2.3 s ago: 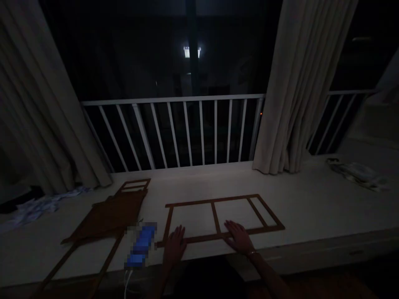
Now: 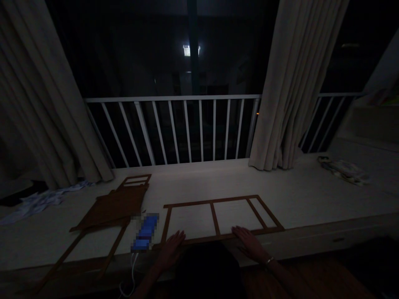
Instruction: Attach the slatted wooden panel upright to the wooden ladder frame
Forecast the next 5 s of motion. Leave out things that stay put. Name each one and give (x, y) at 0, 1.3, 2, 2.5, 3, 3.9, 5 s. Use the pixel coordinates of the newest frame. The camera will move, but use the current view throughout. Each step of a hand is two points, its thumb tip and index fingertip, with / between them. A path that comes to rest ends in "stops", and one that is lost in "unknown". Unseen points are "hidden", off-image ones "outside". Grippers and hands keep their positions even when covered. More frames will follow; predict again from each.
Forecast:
wooden ladder frame: (215, 219) (217, 218) (215, 207) (213, 202) (212, 205) (213, 209) (213, 211)
left hand: (180, 251)/(185, 236) (159, 226)/(169, 218) (169, 199)/(172, 200) (173, 191)/(176, 186) (176, 192)/(177, 191) (181, 198)/(181, 196) (187, 236)/(187, 223)
right hand: (241, 247)/(234, 231) (263, 211)/(259, 204) (233, 226)/(229, 219) (227, 217)/(224, 216) (229, 221)/(225, 220) (229, 222)/(225, 218) (230, 224)/(228, 220)

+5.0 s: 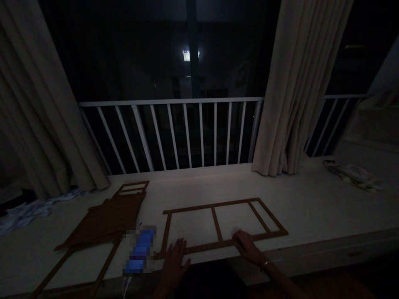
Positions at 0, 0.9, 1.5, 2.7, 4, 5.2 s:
right hand: (237, 243)/(234, 238) (233, 246)/(235, 243) (233, 247)/(236, 244) (234, 246)/(236, 243) (234, 246)/(236, 245) (228, 240)/(231, 237)

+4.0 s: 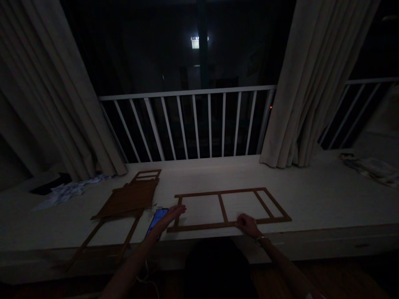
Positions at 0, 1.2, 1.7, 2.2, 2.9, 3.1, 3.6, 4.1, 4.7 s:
slatted wooden panel: (128, 199) hidden hidden hidden (189, 184) (205, 196) (211, 216) stops
right hand: (237, 223)/(239, 223) (232, 219)/(235, 218) (232, 219)/(235, 217) (233, 220)/(235, 218) (242, 208)/(237, 210) (244, 208)/(235, 213) (234, 235)/(235, 243) (231, 232)/(232, 241) unknown

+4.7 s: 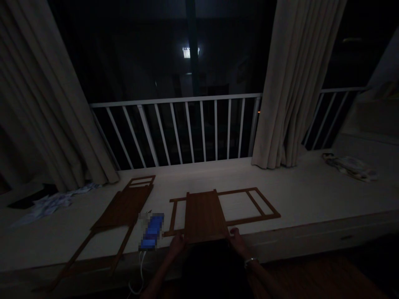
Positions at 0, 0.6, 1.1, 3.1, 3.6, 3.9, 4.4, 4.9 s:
slatted wooden panel: (205, 216) (205, 214) (204, 210) (206, 205) (206, 178) (205, 189) (207, 197) (208, 207)
left hand: (188, 237)/(184, 239) (189, 224)/(187, 218) (202, 210)/(199, 202) (190, 213)/(193, 215) (189, 213)/(192, 212) (185, 220)/(188, 220) (190, 226)/(192, 225) (197, 229)/(200, 223)

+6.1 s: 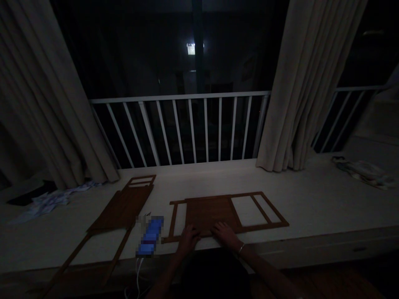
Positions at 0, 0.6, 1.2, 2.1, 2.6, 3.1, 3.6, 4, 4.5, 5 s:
left hand: (200, 238)/(202, 232) (200, 237)/(202, 231) (195, 238)/(199, 230) (184, 241)/(183, 238) stops
right hand: (217, 235)/(211, 231) (216, 236)/(212, 231) (216, 239)/(214, 231) (247, 235)/(246, 229) stops

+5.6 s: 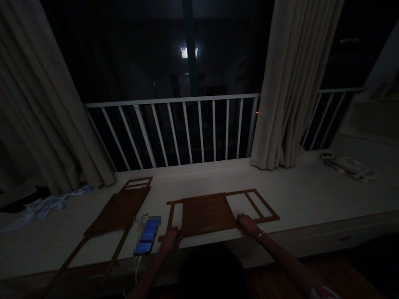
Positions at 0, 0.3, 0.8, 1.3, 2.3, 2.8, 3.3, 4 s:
left hand: (181, 237)/(181, 234) (181, 238)/(181, 234) (180, 238)/(181, 233) (176, 241)/(178, 230) (173, 241)/(174, 228) stops
right hand: (240, 227)/(239, 224) (240, 228)/(239, 225) (240, 229)/(238, 224) (240, 231)/(239, 223) (247, 227)/(245, 215) unknown

